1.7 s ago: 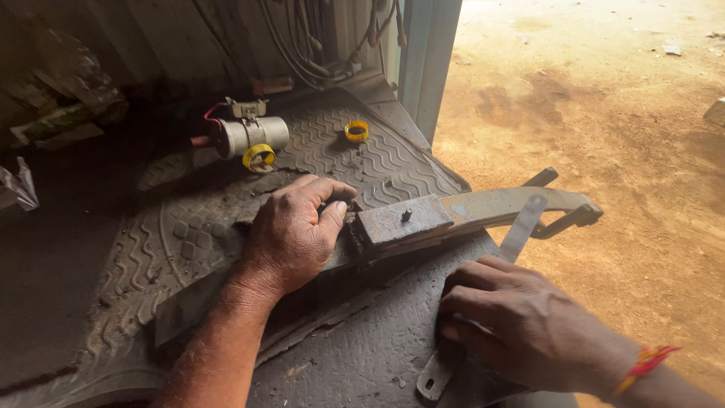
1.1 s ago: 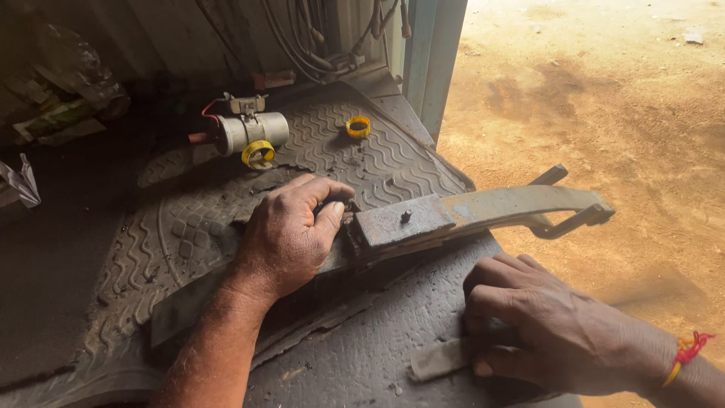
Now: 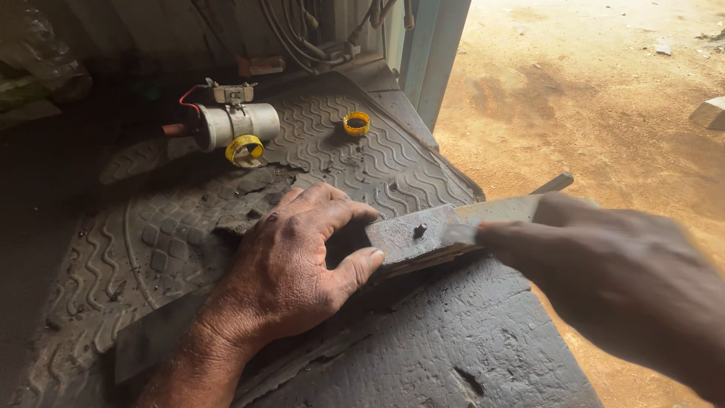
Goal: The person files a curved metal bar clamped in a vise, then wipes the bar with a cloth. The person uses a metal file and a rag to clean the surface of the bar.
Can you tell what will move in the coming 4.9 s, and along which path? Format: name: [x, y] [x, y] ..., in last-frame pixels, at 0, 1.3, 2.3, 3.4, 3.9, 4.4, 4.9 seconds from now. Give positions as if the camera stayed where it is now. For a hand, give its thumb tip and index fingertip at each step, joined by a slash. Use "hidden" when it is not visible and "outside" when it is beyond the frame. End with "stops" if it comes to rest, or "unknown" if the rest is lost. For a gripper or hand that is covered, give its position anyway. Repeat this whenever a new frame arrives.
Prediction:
flat steel hacksaw blade: [600, 278] [613, 242] [588, 235] [496, 269] [495, 257] [533, 217] [507, 295]
curved metal leaf spring bar: [402, 248] [402, 247] [404, 246] [379, 249] [402, 246] stops
dirty dark rag: [346, 240] [344, 240] [341, 239] [323, 225] [362, 245] stops
left hand: [375, 260]/[370, 213] [385, 274]/[371, 213] [385, 265]/[364, 220] [351, 206]/[351, 194] [407, 274]/[369, 219] [406, 268]/[365, 234] [414, 278]/[371, 212]
right hand: [519, 251]/[483, 234] [520, 225]/[456, 215] [470, 210]/[450, 190] [506, 297]/[488, 245] [499, 270]/[485, 218] [529, 248]/[539, 187] [494, 280]/[487, 228]

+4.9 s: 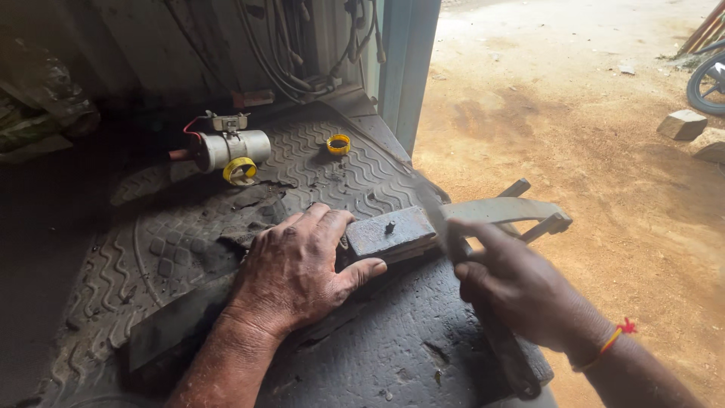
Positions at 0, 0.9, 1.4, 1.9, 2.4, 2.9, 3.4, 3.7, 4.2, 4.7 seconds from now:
flat steel hacksaw blade: [472, 283] [452, 287] [494, 256] [492, 256] [477, 252] [292, 333] [310, 333] [330, 363] [352, 365] [352, 365]
curved metal leaf spring bar: [378, 244] [378, 240] [373, 221] [371, 219] [368, 235] [369, 234] [374, 226] [374, 225] [372, 222] [370, 219]
silver ring spanner: hidden hidden [288, 285] [288, 285] [288, 285] [288, 285] [288, 285] [288, 285] [290, 310] [509, 246]
dirty dark rag: [342, 244] hidden hidden hidden hidden [323, 225] [321, 205] [323, 208] stops
left hand: [386, 270]/[348, 216] [384, 257]/[344, 229] [370, 225]/[338, 215] [366, 211]/[341, 214] [371, 261]/[338, 216] [355, 263]/[340, 219] [349, 249]/[340, 207] [348, 249]/[344, 202] [353, 247]/[342, 200] [361, 242]/[334, 202]
right hand: [459, 270]/[453, 225] [454, 269]/[443, 235] [492, 248]/[491, 208] [486, 255]/[490, 213] [477, 273]/[493, 210] [357, 315]/[323, 287] [389, 315]/[354, 305] [365, 336]/[347, 322] [334, 314]/[326, 296] [542, 268]/[547, 260]

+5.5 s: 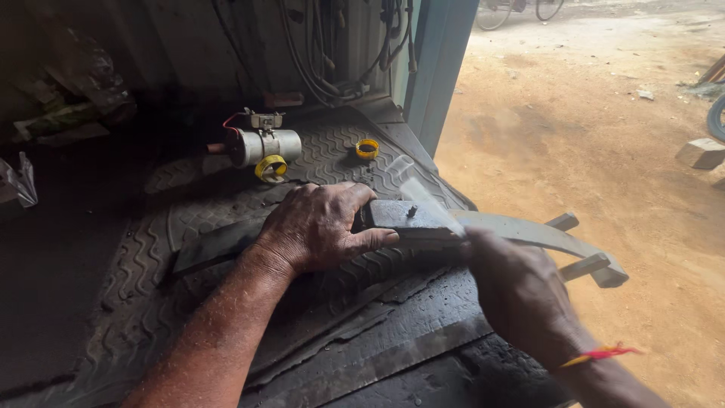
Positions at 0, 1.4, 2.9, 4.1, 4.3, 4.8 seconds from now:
silver ring spanner: [459, 230] [466, 215] [546, 205] [502, 245] [476, 218] [491, 214]
right hand: [472, 250]/[466, 247] [484, 244]/[474, 236] [534, 252]/[535, 253] [501, 269]/[533, 253] [492, 227]/[507, 216] [496, 230]/[504, 244]

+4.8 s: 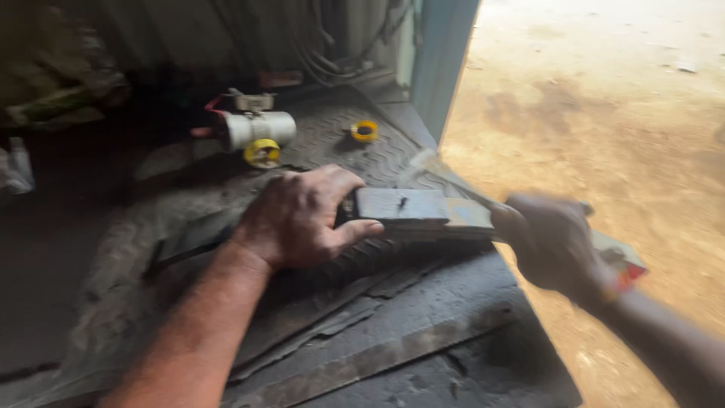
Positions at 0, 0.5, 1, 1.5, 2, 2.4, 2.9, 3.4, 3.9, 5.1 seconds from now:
flat steel hacksaw blade: [383, 357] [383, 357] [383, 357] [383, 357] [382, 364] [490, 325] [643, 191] [643, 254] [619, 196] outside
curved metal leaf spring bar: [395, 214] [399, 214] [392, 219] [387, 218] [393, 216] [395, 217] [394, 224] [420, 235] [403, 249] [403, 226]
silver ring spanner: [489, 204] [396, 313] [383, 308] [287, 328] [309, 310] stops
dirty dark rag: [346, 210] [349, 206] [342, 202] [260, 171] [342, 196] [339, 208] [344, 227] [349, 250] [352, 262] [346, 225]
left hand: [380, 229]/[358, 184] [384, 229]/[356, 182] [379, 225]/[350, 181] [228, 119]/[245, 123] [377, 214]/[350, 172] [381, 232]/[343, 198] [385, 252]/[346, 202] [384, 273]/[352, 213] [386, 286]/[359, 221] [359, 196]/[329, 232]
right hand: [493, 222]/[502, 238] [406, 328]/[443, 316] [401, 322]/[415, 310] [320, 333]/[317, 308] [420, 373]/[417, 342] [460, 333]/[475, 307] [608, 220]/[585, 224] [672, 237]/[612, 240] [594, 167]/[583, 180] [677, 239]/[663, 239]

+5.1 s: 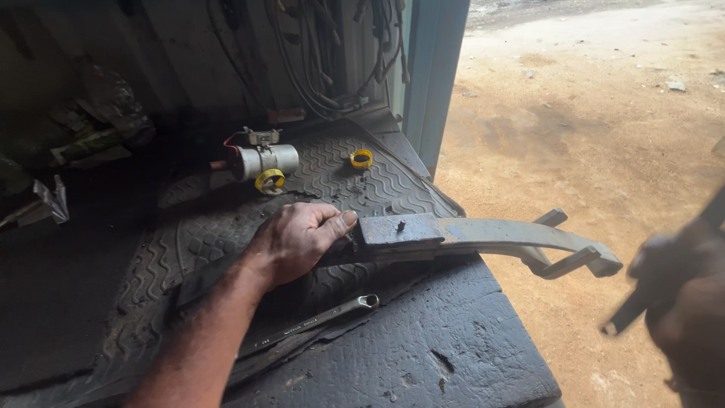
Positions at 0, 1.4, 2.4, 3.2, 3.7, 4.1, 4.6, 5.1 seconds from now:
flat steel hacksaw blade: [693, 236] [472, 119] [492, 107] [462, 122] [470, 120] [457, 126] [458, 132] [499, 141]
left hand: [356, 214]/[332, 247] [357, 229]/[349, 227] [358, 224]/[349, 226] [357, 226]/[351, 224] [358, 227]/[349, 228] [360, 230]/[350, 229] [360, 228]/[349, 230] [355, 230]/[342, 234]
right hand: [650, 241]/[640, 242] [440, 123]/[438, 109] [481, 107]/[468, 100] [457, 121]/[438, 132] [463, 118]/[446, 126] [444, 124]/[434, 129] [450, 124]/[440, 126] [506, 153]/[494, 139]

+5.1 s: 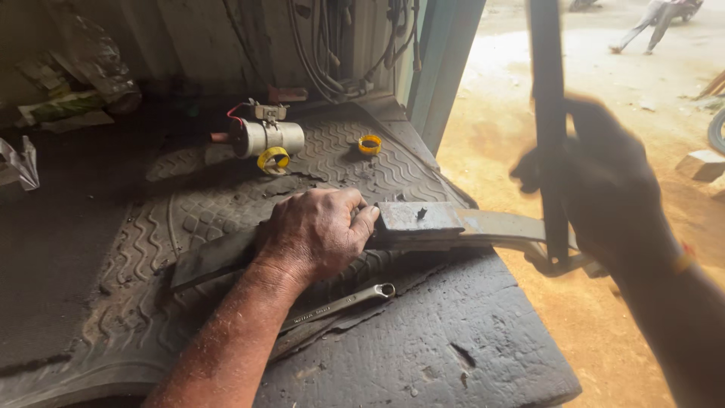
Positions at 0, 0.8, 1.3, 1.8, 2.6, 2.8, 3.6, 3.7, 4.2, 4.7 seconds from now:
flat steel hacksaw blade: [549, 125] [547, 248] [570, 276] [559, 272] [529, 256] [531, 258] [535, 259] [533, 256] [542, 262] [539, 260]
right hand: [550, 140]/[535, 125] [511, 221]/[509, 203] [488, 237]/[460, 210] [469, 234]/[449, 207] [459, 222]/[444, 204] [458, 227]/[445, 202] [465, 233]/[448, 208] [464, 229]/[447, 208] [474, 243]/[457, 222] [467, 234]/[452, 211]

